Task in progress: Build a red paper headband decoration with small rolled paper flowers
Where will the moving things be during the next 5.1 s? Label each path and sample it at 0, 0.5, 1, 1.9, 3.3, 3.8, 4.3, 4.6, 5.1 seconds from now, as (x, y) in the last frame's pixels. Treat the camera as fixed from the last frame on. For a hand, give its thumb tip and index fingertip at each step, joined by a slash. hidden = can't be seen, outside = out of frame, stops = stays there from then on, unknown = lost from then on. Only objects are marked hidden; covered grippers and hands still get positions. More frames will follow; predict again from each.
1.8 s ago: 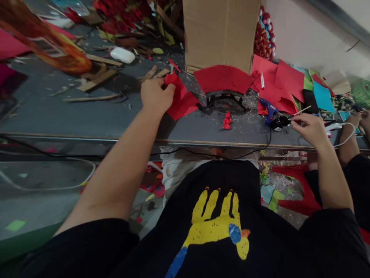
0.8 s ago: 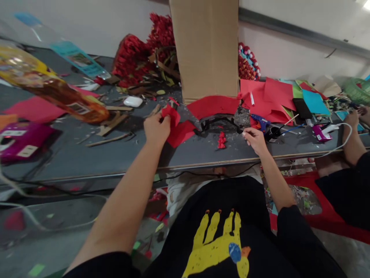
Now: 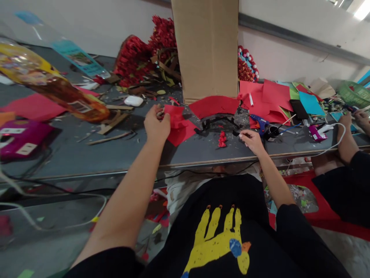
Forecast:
small red paper square: (174, 116) (174, 115) (173, 114) (174, 115) (166, 112) stops
small black scrap: (236, 134) (236, 133) (236, 134) (237, 133) (112, 139) hidden hidden hidden hidden
left hand: (167, 115)/(157, 105) (166, 117)/(160, 107) (164, 116)/(164, 109) (164, 115)/(164, 109) (187, 168)/(174, 159) (201, 166)/(185, 154) (205, 163)/(186, 152) (179, 169)/(173, 161) (158, 134)/(160, 133)
right hand: (239, 135)/(239, 135) (239, 135)/(239, 135) (239, 135)/(239, 136) (239, 135)/(239, 136) (120, 141)/(120, 144) outside outside outside (190, 139)/(190, 142)

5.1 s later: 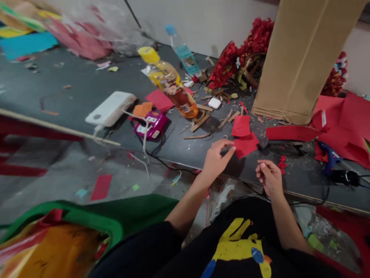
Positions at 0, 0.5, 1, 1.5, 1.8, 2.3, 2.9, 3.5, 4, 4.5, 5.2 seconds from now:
small red paper square: (241, 126) (244, 136) (290, 177) (310, 201) (309, 205) (307, 201) (294, 193) (291, 160) (270, 168) (265, 163) (267, 163)
left hand: (234, 148)/(234, 145) (241, 136)/(238, 136) (282, 167)/(277, 169) (295, 200)/(289, 196) (295, 207)/(287, 201) (289, 200)/(284, 199) (278, 183)/(276, 188) (279, 165)/(276, 164) (258, 158)/(266, 156) (264, 159)/(261, 155) (268, 160)/(267, 158)
right hand: (260, 164)/(257, 163) (271, 164)/(265, 162) (287, 168)/(281, 170) (299, 189)/(293, 186) (297, 192)/(291, 189) (296, 190)/(292, 188) (289, 183)/(285, 183) (294, 162)/(287, 158) (275, 176)/(262, 169) (271, 166)/(264, 161) (272, 164)/(269, 159)

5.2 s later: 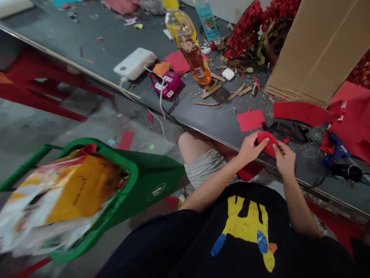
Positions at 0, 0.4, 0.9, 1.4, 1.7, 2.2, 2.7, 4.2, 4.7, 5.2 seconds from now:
small red paper square: (267, 143) (268, 148) (268, 144) (267, 141) (264, 146) (268, 142) (269, 148) hidden (283, 180) (280, 178)
left hand: (269, 138)/(268, 138) (267, 141)/(271, 139) (269, 140)/(269, 137) (263, 135)/(264, 136) (257, 136)/(258, 140) (264, 137)/(258, 139) (264, 138)/(260, 143) (265, 175)/(272, 175) (276, 181)/(284, 175) (276, 178)/(285, 175)

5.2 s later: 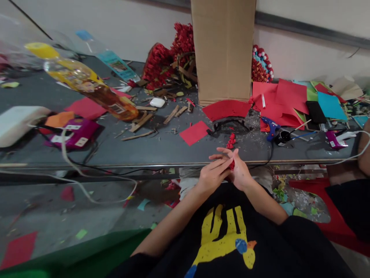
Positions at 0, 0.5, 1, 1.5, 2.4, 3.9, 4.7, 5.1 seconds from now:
small red paper square: (232, 164) (230, 153) (232, 166) (229, 161) (237, 176) (203, 137) (204, 134) (205, 134)
thin blue-handled brush: (307, 134) (307, 134) (307, 134) (307, 134) (307, 134) hidden (304, 118) (303, 117)
left hand: (230, 166)/(235, 160) (225, 159)/(231, 154) (228, 169)/(234, 166) (228, 161)/(232, 165) (240, 177)/(240, 185) (201, 137)/(205, 136) (202, 136)/(201, 135) (203, 135)/(201, 134)
right hand: (236, 146)/(218, 150) (226, 155)/(222, 158) (228, 164)/(233, 176) (231, 163)/(229, 160) (233, 178)/(233, 180) (337, 129)/(330, 132) (309, 130)/(306, 130) (314, 128)/(310, 131)

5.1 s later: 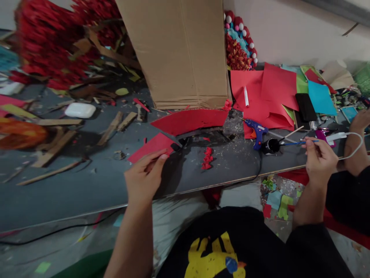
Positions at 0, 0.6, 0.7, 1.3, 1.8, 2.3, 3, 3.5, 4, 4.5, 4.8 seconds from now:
thin blue-handled brush: (299, 143) (294, 144) (294, 144) (300, 148) (288, 142) (287, 142) (289, 144) (302, 143) (323, 155) (312, 158) (299, 156)
right hand: (308, 141)/(303, 142) (303, 136)/(298, 141) (306, 136)/(300, 141) (316, 142)/(310, 144) (294, 136)/(290, 141) (295, 137)/(291, 139) (300, 130)/(295, 138) (323, 134)/(316, 141) (369, 157)/(350, 159) (344, 158)/(331, 158) (323, 155)/(314, 153)

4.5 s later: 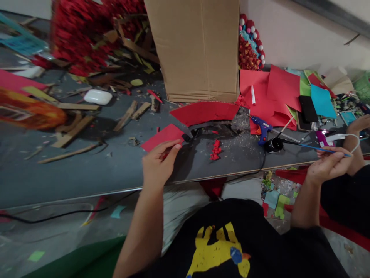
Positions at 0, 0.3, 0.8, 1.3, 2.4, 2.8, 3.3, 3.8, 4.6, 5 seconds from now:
thin blue-handled brush: (316, 148) (304, 148) (303, 144) (306, 143) (310, 141) (313, 141) (314, 142) (312, 140) (315, 142) (310, 142)
right hand: (343, 152)/(331, 153) (324, 150)/(315, 150) (318, 144)/(310, 143) (324, 144)/(315, 143) (323, 135)/(316, 138) (330, 135)/(324, 139) (333, 135)/(327, 141) (329, 135)/(322, 139) (334, 138)/(327, 141) (326, 137)/(321, 140)

